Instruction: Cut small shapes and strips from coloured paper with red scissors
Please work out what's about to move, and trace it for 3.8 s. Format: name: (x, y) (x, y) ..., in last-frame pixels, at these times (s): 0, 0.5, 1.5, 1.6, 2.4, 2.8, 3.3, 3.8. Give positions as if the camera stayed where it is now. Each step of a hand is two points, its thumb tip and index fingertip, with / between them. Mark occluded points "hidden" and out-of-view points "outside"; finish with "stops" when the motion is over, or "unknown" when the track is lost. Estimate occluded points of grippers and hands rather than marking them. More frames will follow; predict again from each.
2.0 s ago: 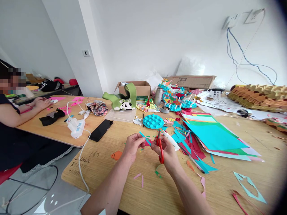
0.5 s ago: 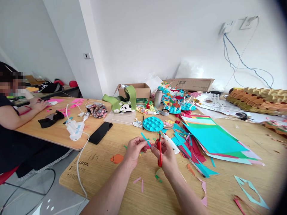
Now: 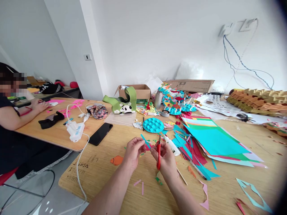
red scissors: (159, 153) (157, 154) (152, 159) stops
right hand: (149, 149)/(156, 147) (149, 148)/(153, 149) (143, 152)/(147, 160) stops

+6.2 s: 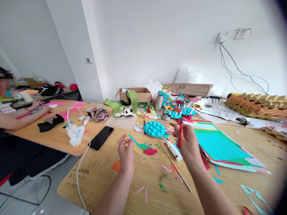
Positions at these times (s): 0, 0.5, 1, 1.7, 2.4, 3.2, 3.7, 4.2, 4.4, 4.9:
red scissors: hidden (191, 145) (151, 165) (163, 155) (156, 164) (158, 160) stops
narrow blue paper strip: (135, 141) (136, 141) (137, 142) (143, 143) (146, 146) (146, 147) (149, 148) stops
left hand: (132, 139)/(133, 141) (133, 140)/(134, 141) (133, 141)/(135, 143) (143, 142)/(143, 142) (147, 145)/(146, 147) (147, 145)/(146, 147) (150, 147)/(148, 149) (145, 144)/(144, 146) stops

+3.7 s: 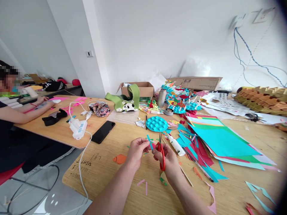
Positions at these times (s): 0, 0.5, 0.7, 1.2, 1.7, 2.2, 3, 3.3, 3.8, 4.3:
red scissors: (161, 153) (159, 155) (159, 154) (161, 154) (161, 154) (161, 154) (158, 158) (158, 155) (156, 156) (156, 158)
right hand: (151, 149)/(156, 148) (149, 152)/(155, 150) (149, 152)/(155, 151) (150, 153)/(156, 150) (150, 151)/(157, 150) (150, 151)/(157, 150) (152, 149)/(154, 159) (152, 147)/(154, 154) (148, 150)/(153, 156) (147, 151)/(151, 158)

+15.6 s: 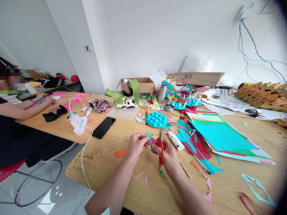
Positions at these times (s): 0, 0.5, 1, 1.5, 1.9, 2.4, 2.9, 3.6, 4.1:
narrow blue paper strip: (150, 140) (151, 139) (151, 137) (144, 134) (146, 134) (150, 137) (150, 138) (150, 145) (152, 146)
left hand: (150, 137)/(149, 139) (150, 137)/(151, 141) (154, 141)/(152, 142) (146, 134)/(145, 136) (148, 135)/(147, 137) (153, 139)/(152, 141) (153, 139)/(152, 141) (153, 142)/(153, 141) (151, 143)/(151, 143)
right hand: (151, 144)/(156, 143) (152, 145)/(158, 142) (152, 144)/(159, 142) (150, 144)/(151, 150) (150, 145)/(153, 145) (153, 143)/(156, 142) (152, 144)/(157, 143) (149, 150)/(156, 145) (153, 149)/(158, 145)

